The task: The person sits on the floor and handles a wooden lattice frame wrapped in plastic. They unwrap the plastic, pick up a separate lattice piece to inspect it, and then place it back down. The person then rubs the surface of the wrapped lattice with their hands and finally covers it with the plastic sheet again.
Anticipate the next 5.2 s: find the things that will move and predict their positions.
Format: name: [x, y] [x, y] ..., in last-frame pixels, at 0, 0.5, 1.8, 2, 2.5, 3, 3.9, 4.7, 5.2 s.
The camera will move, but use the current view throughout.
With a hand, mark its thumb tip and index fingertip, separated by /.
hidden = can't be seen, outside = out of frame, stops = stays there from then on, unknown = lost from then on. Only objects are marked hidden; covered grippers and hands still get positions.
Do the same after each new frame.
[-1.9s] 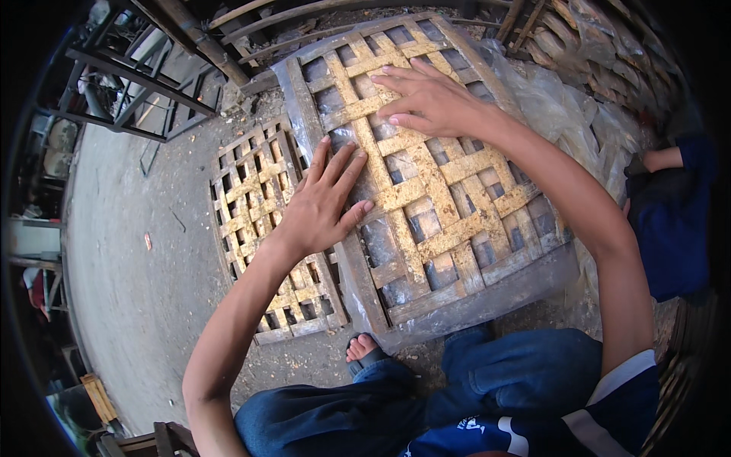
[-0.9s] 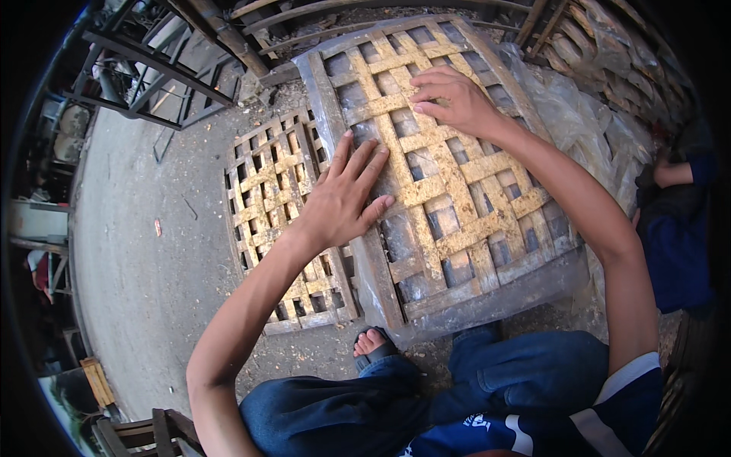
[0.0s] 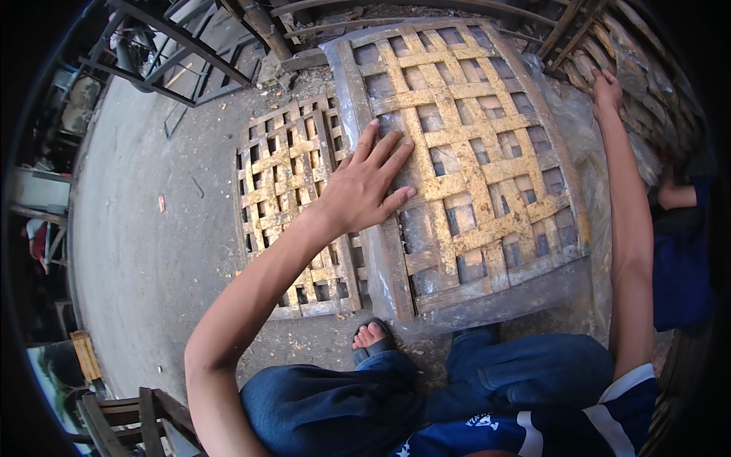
left hand: [409, 190]/[403, 140] [408, 191]/[403, 147] [407, 189]/[404, 149] [409, 188]/[405, 147] [407, 191]/[402, 148] [405, 190]/[402, 148] [406, 190]/[400, 148] [399, 186]/[397, 145] [389, 175]/[391, 138]
right hand: [580, 60]/[591, 65] [388, 106]/[391, 88] [455, 46]/[458, 48] [587, 55]/[581, 61] [510, 93]/[507, 80] [500, 109]/[501, 108] [530, 55]/[529, 52] [430, 211]/[402, 167] [471, 133]/[464, 99]

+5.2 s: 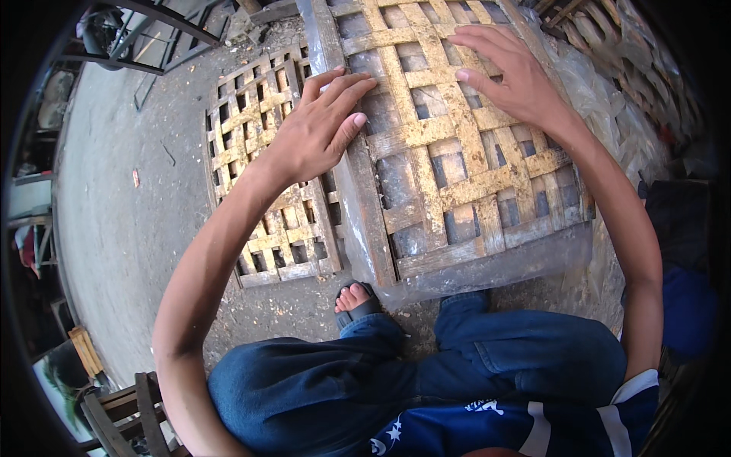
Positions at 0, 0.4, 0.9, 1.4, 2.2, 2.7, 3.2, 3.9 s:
left hand: [366, 118]/[370, 79] [366, 116]/[375, 80] [365, 117]/[375, 81] [363, 116]/[375, 81] [378, 130]/[372, 80] [370, 150]/[379, 82] [364, 145]/[381, 79] [367, 115]/[376, 81]
right hand: [464, 75]/[457, 39] [391, 164]/[381, 136] [390, 162]/[387, 153] [389, 159]/[390, 156] [545, 13]/[544, 7] [591, 77]/[593, 74] [540, 18]/[542, 4] [472, 73]/[469, 54]

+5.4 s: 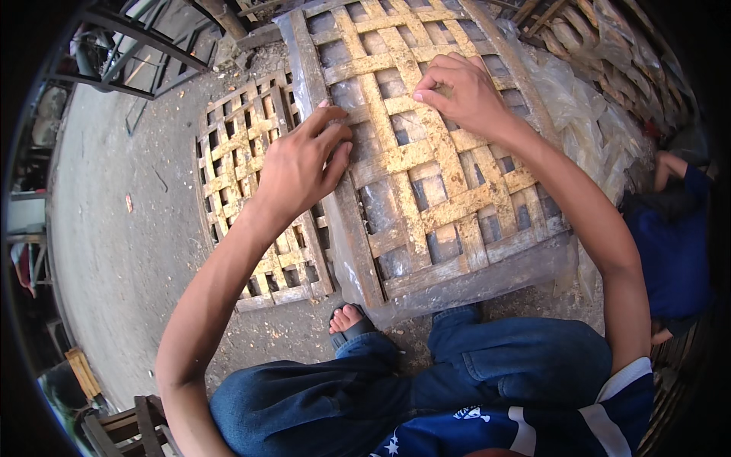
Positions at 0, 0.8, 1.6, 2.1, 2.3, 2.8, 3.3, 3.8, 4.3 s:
left hand: [343, 146]/[342, 141] [341, 144]/[342, 138] [340, 146]/[342, 142] [367, 138]/[356, 93] [377, 146]/[368, 98] [379, 148]/[368, 104] [378, 149]/[369, 102] [374, 145]/[368, 99] [374, 143]/[368, 97]
right hand: [418, 93]/[429, 95] [420, 87]/[426, 83] [567, 65]/[567, 62] [446, 3]/outside outside [362, 3]/outside [349, 12]/outside [381, 29]/[382, 2] [518, 36]/[526, 6]

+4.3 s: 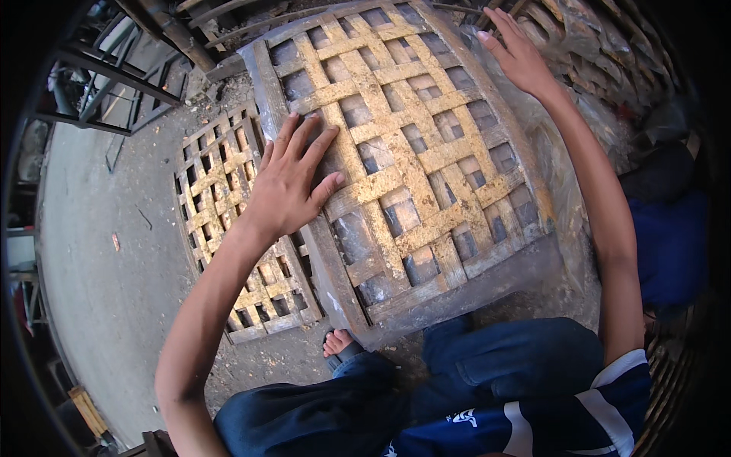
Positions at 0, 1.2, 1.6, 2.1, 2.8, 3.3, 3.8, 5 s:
right hand: [475, 43]/[481, 11] [422, 138]/[422, 119] [432, 111]/[441, 108] [438, 129]/[444, 127] [444, 127]/[445, 118] [496, 67]/[512, 68] [483, 86]/[481, 56] [512, 48]/[508, 29]

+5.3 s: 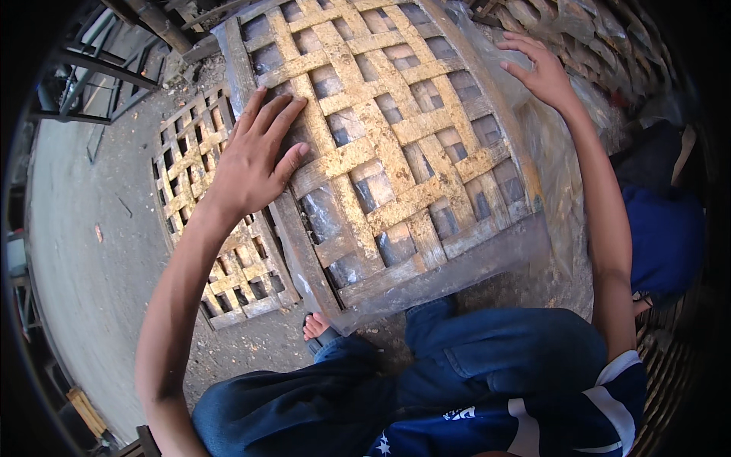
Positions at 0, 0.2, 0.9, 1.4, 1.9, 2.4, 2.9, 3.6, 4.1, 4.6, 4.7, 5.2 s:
left hand: [304, 144]/[296, 99] [301, 145]/[291, 101] [303, 144]/[295, 98] [306, 143]/[299, 97] [306, 146]/[297, 99] [309, 146]/[299, 97] [309, 150]/[298, 100] [305, 147]/[298, 100] [305, 146]/[300, 102] [315, 148]/[317, 106] [306, 151]/[305, 113] [307, 152]/[304, 116]
right hand: [504, 65]/[500, 47] [474, 95]/[467, 77] [471, 77]/[474, 74] [524, 55]/[528, 45] [368, 261]/[320, 213] [380, 188]/[349, 121] [367, 79]/[350, 30] [420, 29]/[429, 2] [378, 61]/[371, 16] [414, 9]/outside [403, 12]/outside [362, 32]/[355, 6]

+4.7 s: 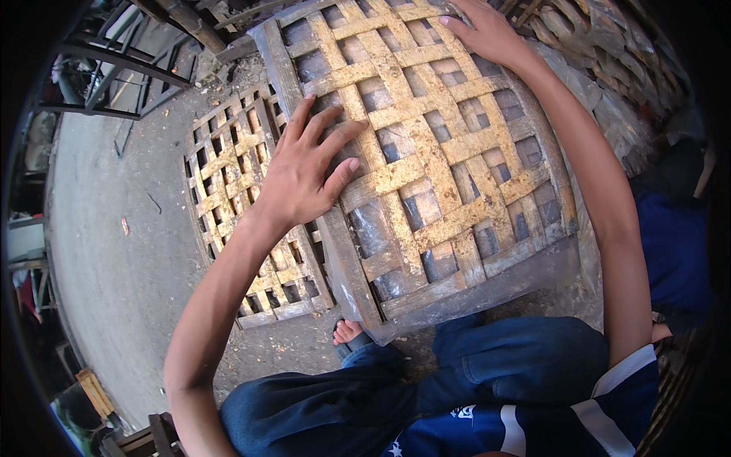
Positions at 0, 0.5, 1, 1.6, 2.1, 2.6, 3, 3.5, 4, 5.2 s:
right hand: [451, 24]/outside [410, 41]/[401, 14] [338, 112]/[313, 86] [382, 76]/[372, 42] [370, 71]/[367, 39] [336, 73]/[336, 37] [313, 47]/[322, 17] [452, 13]/outside [487, 46]/[491, 11] [461, 96]/[462, 45]

